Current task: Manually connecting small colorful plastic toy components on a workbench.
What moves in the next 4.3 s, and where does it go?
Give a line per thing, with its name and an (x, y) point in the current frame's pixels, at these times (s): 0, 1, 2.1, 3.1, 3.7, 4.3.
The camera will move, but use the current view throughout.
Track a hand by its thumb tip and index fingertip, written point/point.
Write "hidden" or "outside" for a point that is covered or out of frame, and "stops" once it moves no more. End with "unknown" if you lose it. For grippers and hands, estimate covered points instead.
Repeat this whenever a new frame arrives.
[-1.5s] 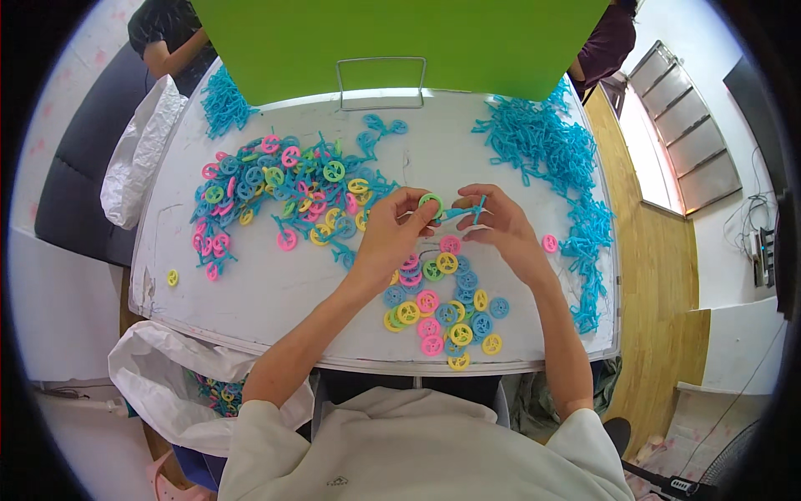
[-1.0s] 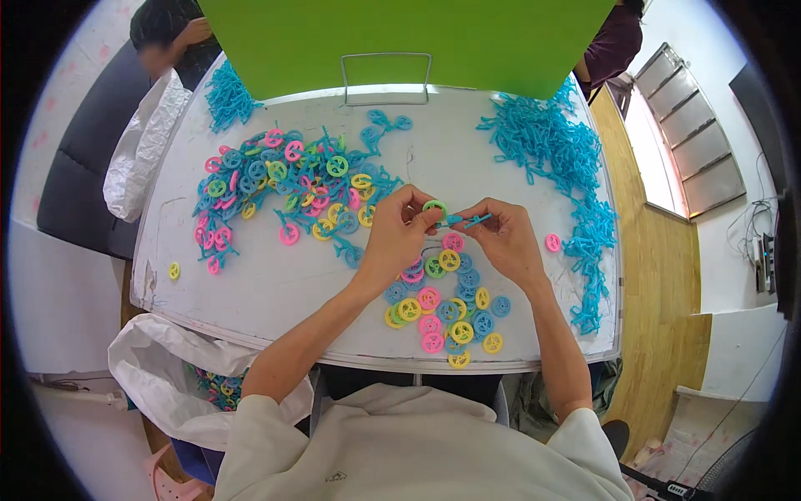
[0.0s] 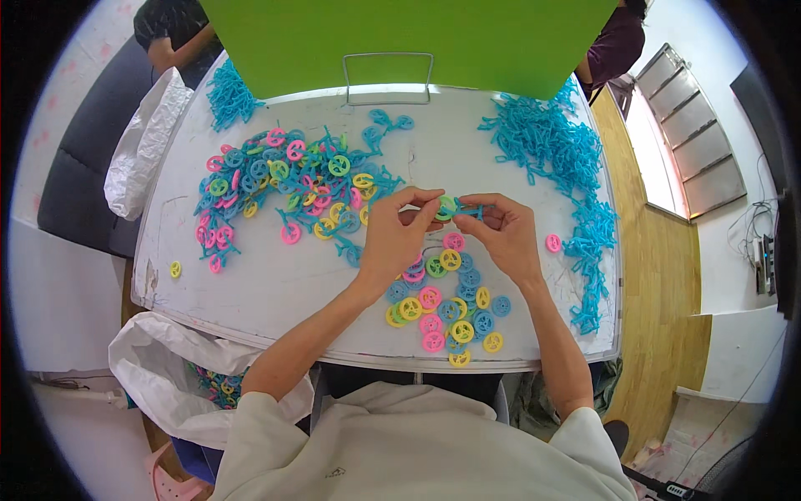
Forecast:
green plastic wheel: (444, 207) (446, 207) (508, 213) (470, 252) (462, 252) (457, 254)
teal plastic bicycle frame: (469, 209) (473, 209) (496, 201) (469, 217) (458, 222) (458, 228)
green plastic wheel: (436, 266) (436, 266) (443, 269) (441, 221) (436, 214) (442, 214)
left hand: (437, 203)/(442, 193) (439, 204)/(440, 197) (440, 274)/(444, 252) (445, 214)/(445, 211) (437, 216)/(437, 204) (433, 214)/(444, 199)
right hand: (462, 221)/(462, 202) (463, 218)/(467, 196) (483, 200)/(481, 193) (460, 216)/(461, 216) stops

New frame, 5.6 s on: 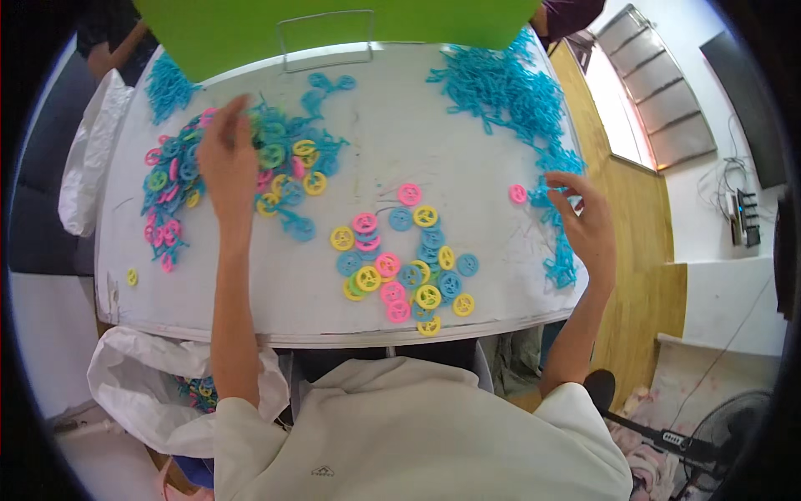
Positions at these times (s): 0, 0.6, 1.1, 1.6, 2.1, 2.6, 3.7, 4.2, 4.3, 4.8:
pink plastic wheel: (409, 194) (407, 194) (409, 190) (414, 189) (390, 163) (385, 170) (382, 175) (392, 162) stops
teal plastic bicycle frame: hidden hidden hidden (574, 189) (429, 175) (418, 181) (408, 183) (423, 169) stops
left hand: (255, 116)/(261, 101) (408, 200)/(408, 185) (415, 195)/(413, 181) (419, 195)/(426, 179) (390, 162)/(399, 158) (390, 173)/(394, 167) (389, 175)/(386, 171) (386, 163)/(391, 150) stops
right hand: (555, 194)/(554, 178) (553, 209)/(561, 195) (562, 201)/(563, 190) (567, 191)/(568, 189) (435, 184)/(430, 153) (418, 186)/(415, 172) (414, 187)/(412, 179) (419, 176)/(418, 158) (418, 180)/(418, 155) (415, 176)/(413, 163)

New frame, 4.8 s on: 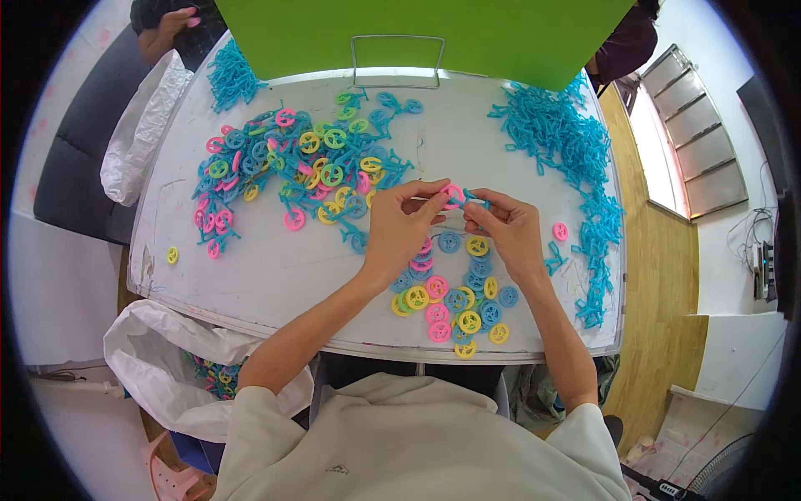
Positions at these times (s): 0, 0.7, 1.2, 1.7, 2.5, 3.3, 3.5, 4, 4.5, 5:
pink plastic wheel: (453, 194) (457, 199) (451, 193) (496, 212) hidden (491, 222) (482, 230) (475, 250) (471, 241) (461, 235)
teal plastic bicycle frame: (474, 200) (479, 203) (482, 193) (508, 189) (505, 206) (496, 197) (486, 201) (476, 220) (477, 215) (467, 215)
pink plastic wheel: (420, 244) (420, 244) (420, 244) (420, 244) (451, 197) (457, 193) (455, 197) (452, 207) (459, 200) (458, 196)
left hand: (445, 195)/(447, 182) (450, 199)/(452, 190) (454, 195)/(449, 189) (419, 241)/(431, 215) (450, 191)/(448, 192) (461, 198)/(459, 191) (454, 191)/(455, 193) (449, 202)/(445, 200) (454, 198)/(457, 186) (451, 196)/(451, 185)
right hand: (470, 206)/(468, 193) (467, 209)/(472, 195) (480, 200)/(485, 179) (517, 185)/(504, 172) (484, 201)/(471, 197) (484, 197)/(479, 191) (477, 203)/(474, 194) (466, 212)/(464, 208) (472, 206)/(469, 201) (474, 205)/(476, 198)

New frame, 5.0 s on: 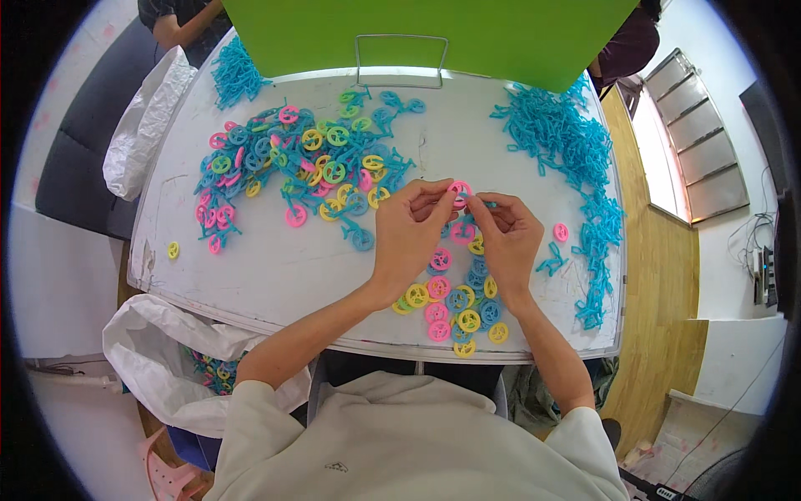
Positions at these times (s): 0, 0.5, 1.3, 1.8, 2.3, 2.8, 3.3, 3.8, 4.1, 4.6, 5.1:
pink plastic wheel: (462, 233) (356, 134) (344, 153) stops
teal plastic bicycle frame: (551, 261) (551, 261) (480, 199) (476, 195) (476, 200) (468, 208) (468, 206) (466, 206) (466, 204) (474, 202) (479, 202)
blue plastic wheel: (442, 225) (442, 225) (448, 186) (447, 193) (449, 198) (440, 203) (436, 202) (433, 201) (434, 201) (448, 196) (455, 196)
left hand: (453, 194)/(453, 183) (352, 129)/(349, 113) (448, 183)/(447, 187) (446, 188)/(447, 190) (446, 195)/(446, 190) (434, 205)/(436, 201) (434, 202)/(436, 197) (429, 201)/(433, 196) (430, 211)/(433, 196) (442, 193)/(445, 186) (447, 201)/(453, 186)
right hand: (475, 203)/(478, 196) (559, 242)/(565, 229) (481, 209)/(481, 195) (473, 211)/(477, 179) (469, 209)/(471, 193) (459, 214)/(461, 201) (457, 212)/(466, 199) (455, 211)/(465, 198) (455, 210)/(463, 198) (466, 209)/(470, 190) (469, 207)/(471, 204)

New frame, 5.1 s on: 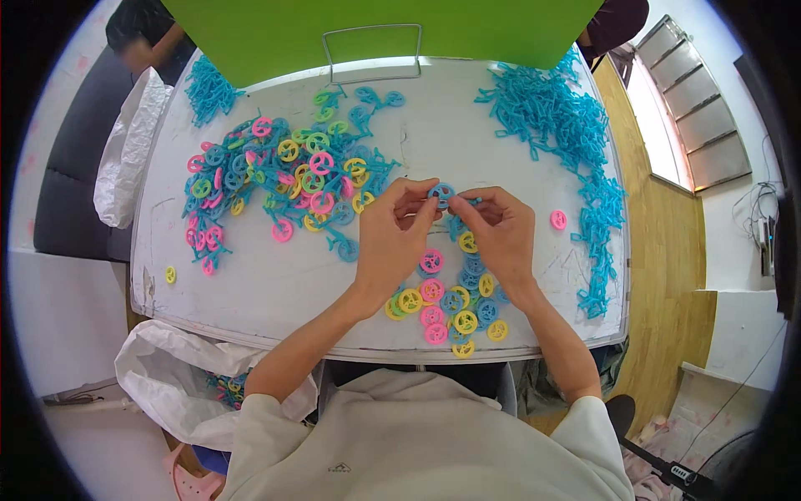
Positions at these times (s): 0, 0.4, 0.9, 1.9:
teal plastic bicycle frame: (464, 202) (455, 208) (480, 190) (464, 200)
blue plastic wheel: (441, 195) (441, 196) (499, 190) hidden
blue plastic wheel: (450, 222) (447, 220) (444, 218) (435, 205)
left hand: (432, 201)/(437, 184) (427, 197)/(435, 186) (446, 220)/(449, 201) (428, 206)/(430, 188)
right hand: (457, 204)/(459, 200) (465, 220)/(456, 195) (482, 194)/(474, 184) (455, 214)/(453, 207)

